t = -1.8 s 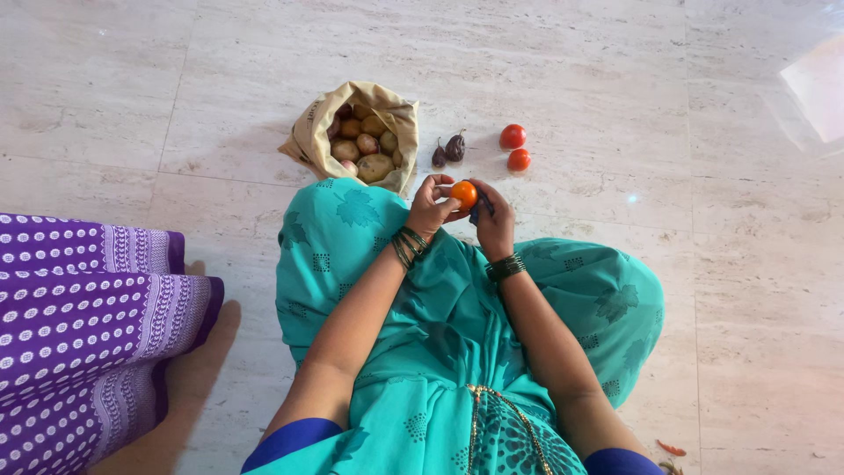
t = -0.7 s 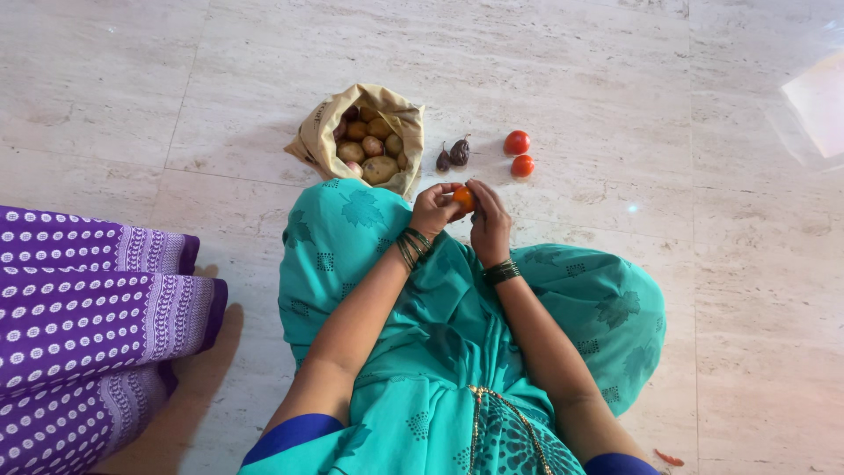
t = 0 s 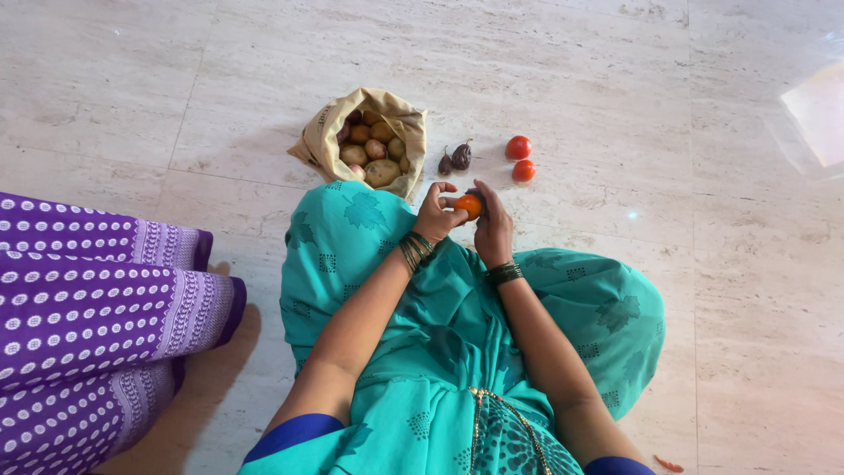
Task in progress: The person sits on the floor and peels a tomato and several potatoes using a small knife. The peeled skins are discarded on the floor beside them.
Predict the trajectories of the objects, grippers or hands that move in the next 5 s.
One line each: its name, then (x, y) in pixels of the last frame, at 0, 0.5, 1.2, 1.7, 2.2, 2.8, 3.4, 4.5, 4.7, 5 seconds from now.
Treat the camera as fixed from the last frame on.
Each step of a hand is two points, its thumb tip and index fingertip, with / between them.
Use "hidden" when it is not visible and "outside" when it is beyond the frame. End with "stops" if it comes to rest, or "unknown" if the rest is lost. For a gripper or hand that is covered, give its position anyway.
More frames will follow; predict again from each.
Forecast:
orange-red tomato: (468, 206) (456, 201) (457, 201) (466, 205) (469, 210) (463, 211) hidden (456, 221) stops
small dark blue cloth: (480, 201) (462, 199) (464, 197) (471, 229) (483, 218) (476, 225) hidden hidden hidden (457, 209)
left hand: (465, 212)/(455, 190) (462, 204)/(456, 195) (462, 202)/(462, 195) (463, 209)/(460, 196) (463, 216)/(458, 193) (460, 212)/(462, 199) (442, 195)/(459, 195) (438, 196)/(470, 207) (433, 197)/(466, 205) (440, 201)/(467, 211)
right hand: (487, 219)/(478, 183) (480, 217)/(464, 195) (481, 219)/(464, 194) (479, 213)/(473, 193) (484, 213)/(474, 195) (484, 221)/(471, 194) (453, 219)/(447, 195) (469, 209)/(460, 198) (445, 222)/(445, 202) (470, 207)/(461, 194)

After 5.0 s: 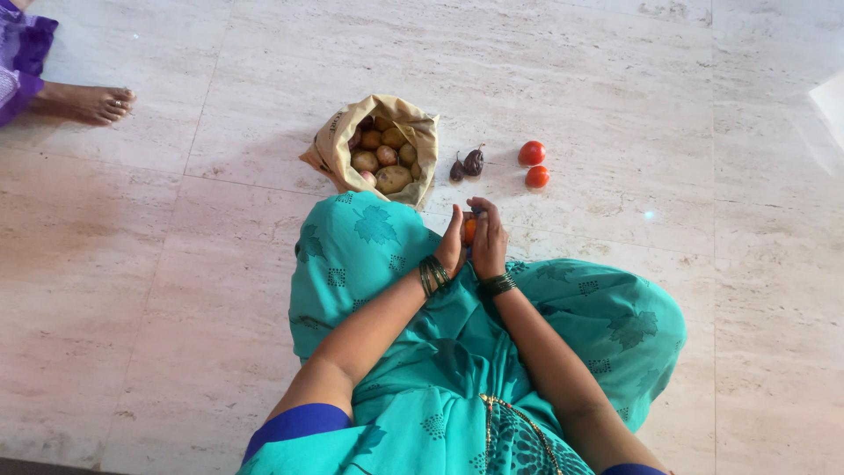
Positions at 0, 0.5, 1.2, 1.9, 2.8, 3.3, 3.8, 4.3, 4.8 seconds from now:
orange-red tomato: (470, 230) (476, 230) (469, 227) (464, 219) (457, 212) (452, 207) (449, 203) (472, 209) (509, 183)
small dark blue cloth: (471, 215) (483, 210) (492, 221) (481, 217) (470, 219) (471, 210) hidden hidden hidden
left hand: (453, 207)/(480, 217) (469, 215)/(481, 217) (457, 197)/(470, 210) (448, 191)/(470, 211) (438, 187)/(464, 204) (429, 181)/(455, 198) (438, 185)/(447, 198) (477, 218)/(462, 198) (403, 173)/(382, 150)
right hand: (484, 214)/(475, 201) (491, 213)/(478, 206) (484, 218)/(487, 210) (478, 216)/(478, 207) (470, 220)/(466, 212) (470, 215)/(467, 206) (473, 219)/(467, 215) (477, 228)/(472, 200) (494, 192)/(514, 172)

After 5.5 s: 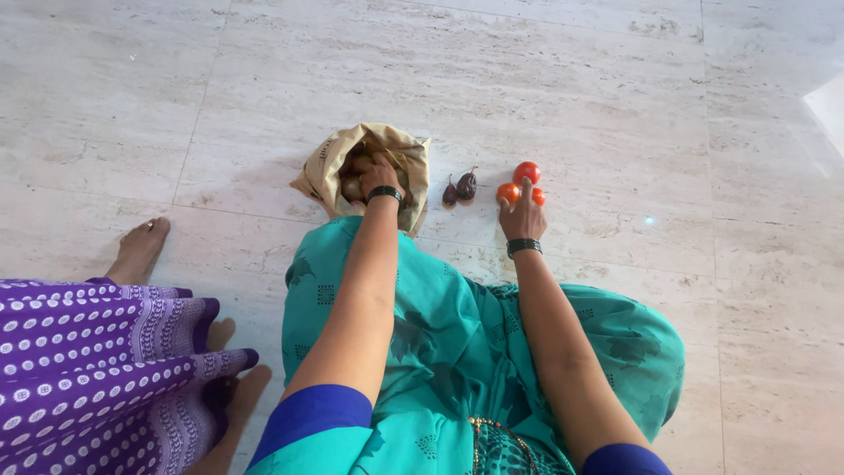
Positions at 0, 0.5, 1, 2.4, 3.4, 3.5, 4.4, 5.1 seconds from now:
small dark blue cloth: hidden (512, 206) (489, 217) (487, 210) (465, 210) (466, 210) (473, 211) (483, 212)
pinkish onion: hidden (420, 148) (473, 229) (477, 220) (459, 223) (464, 221) stops
left hand: (399, 192)/(374, 158) (416, 147)/(416, 135) (480, 227)/(478, 225) (477, 226)/(471, 217) (454, 210)/(464, 211) (458, 213)/(467, 216) (460, 212)/(469, 217) (465, 221)/(467, 209)
right hand: (502, 201)/(527, 177) (514, 201)/(523, 188) (491, 222)/(485, 211) (498, 217)/(485, 205) (469, 236)/(462, 209) (475, 226)/(463, 203) (477, 220)/(474, 207) (485, 214)/(484, 204)

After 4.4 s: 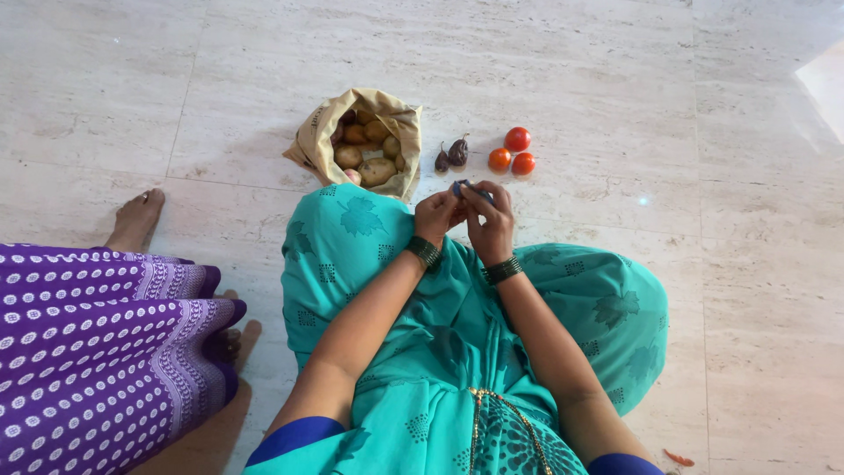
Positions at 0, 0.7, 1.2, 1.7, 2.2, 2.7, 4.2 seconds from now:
small dark blue cloth: (467, 191) (477, 193) (484, 200) (484, 197) (461, 192) (465, 200) (459, 198)
left hand: (454, 191)/(463, 196) (460, 201)/(461, 187) (466, 206)/(465, 189) (464, 204)/(466, 186) (457, 201)/(457, 185) (462, 199)/(459, 191) (455, 194)/(456, 191)
right hand: (471, 201)/(468, 188) (479, 194)/(479, 184) (491, 189)/(482, 190) (488, 189)/(485, 186) (468, 202)/(467, 190) (473, 198)/(471, 187) (470, 204)/(461, 187)

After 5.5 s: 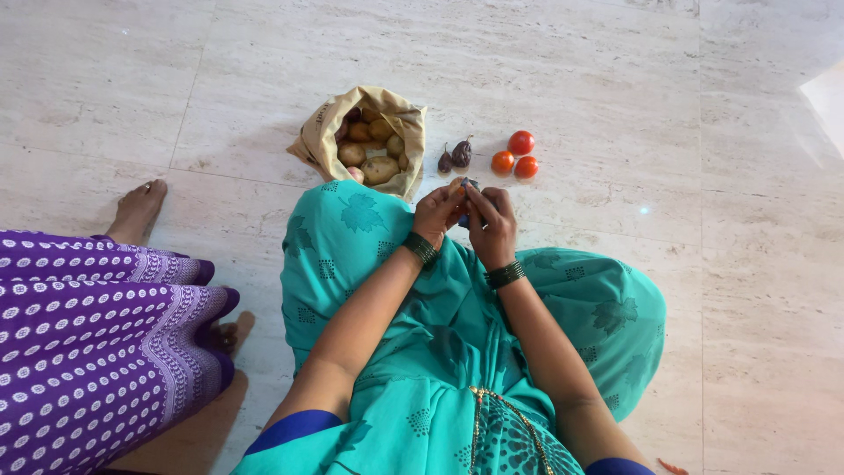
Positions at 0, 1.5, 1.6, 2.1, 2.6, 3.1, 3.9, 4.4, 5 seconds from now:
small dark blue cloth: (468, 195) (483, 214) (483, 216) (478, 210) (464, 212) (478, 209) (467, 202) (479, 212) (479, 215)
left hand: (460, 190)/(463, 188) (467, 203)/(471, 190) (466, 201)/(469, 185) (466, 207)/(469, 189) (459, 192)/(456, 195) (467, 200)/(463, 197) (458, 196)/(456, 194) (465, 205)/(464, 197) (464, 202)/(458, 195)
right hand: (475, 203)/(472, 187) (491, 193)/(483, 198) (490, 194)/(478, 206) (488, 192)/(484, 191) (470, 205)/(469, 188) (486, 195)/(484, 187) (469, 205)/(467, 189) (486, 195)/(482, 190) (484, 197)/(477, 198)

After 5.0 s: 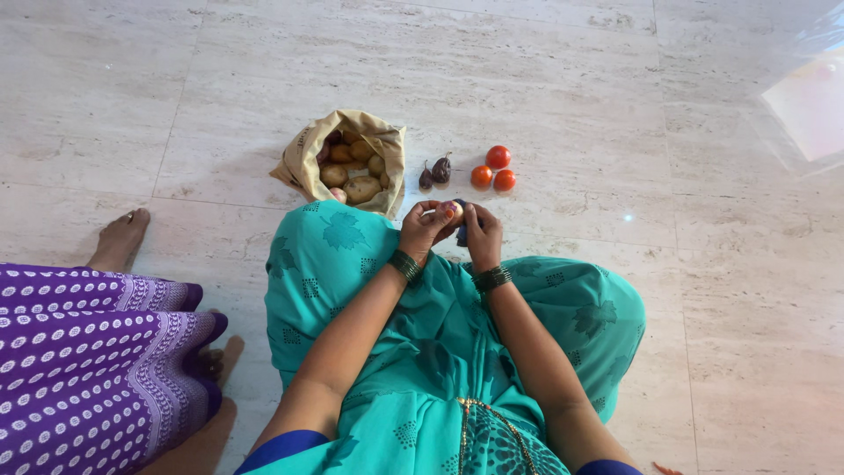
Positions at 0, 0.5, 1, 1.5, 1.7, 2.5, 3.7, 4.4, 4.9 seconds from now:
small dark blue cloth: (463, 224) (466, 228) (461, 225) (460, 220) (448, 214) (452, 221) (468, 223) stops
left hand: (448, 212)/(442, 205) (448, 210)/(446, 198) (443, 211)/(444, 204) (441, 206)/(445, 197) (435, 201)/(443, 196) (441, 204)/(442, 198) stops
right hand: (467, 206)/(460, 207) (469, 205)/(462, 209) (457, 212)/(455, 201) (464, 204)/(460, 195) (450, 214)/(447, 199) (452, 214)/(451, 200) (477, 200)/(464, 206) (473, 202)/(460, 208) (466, 205)/(464, 195)

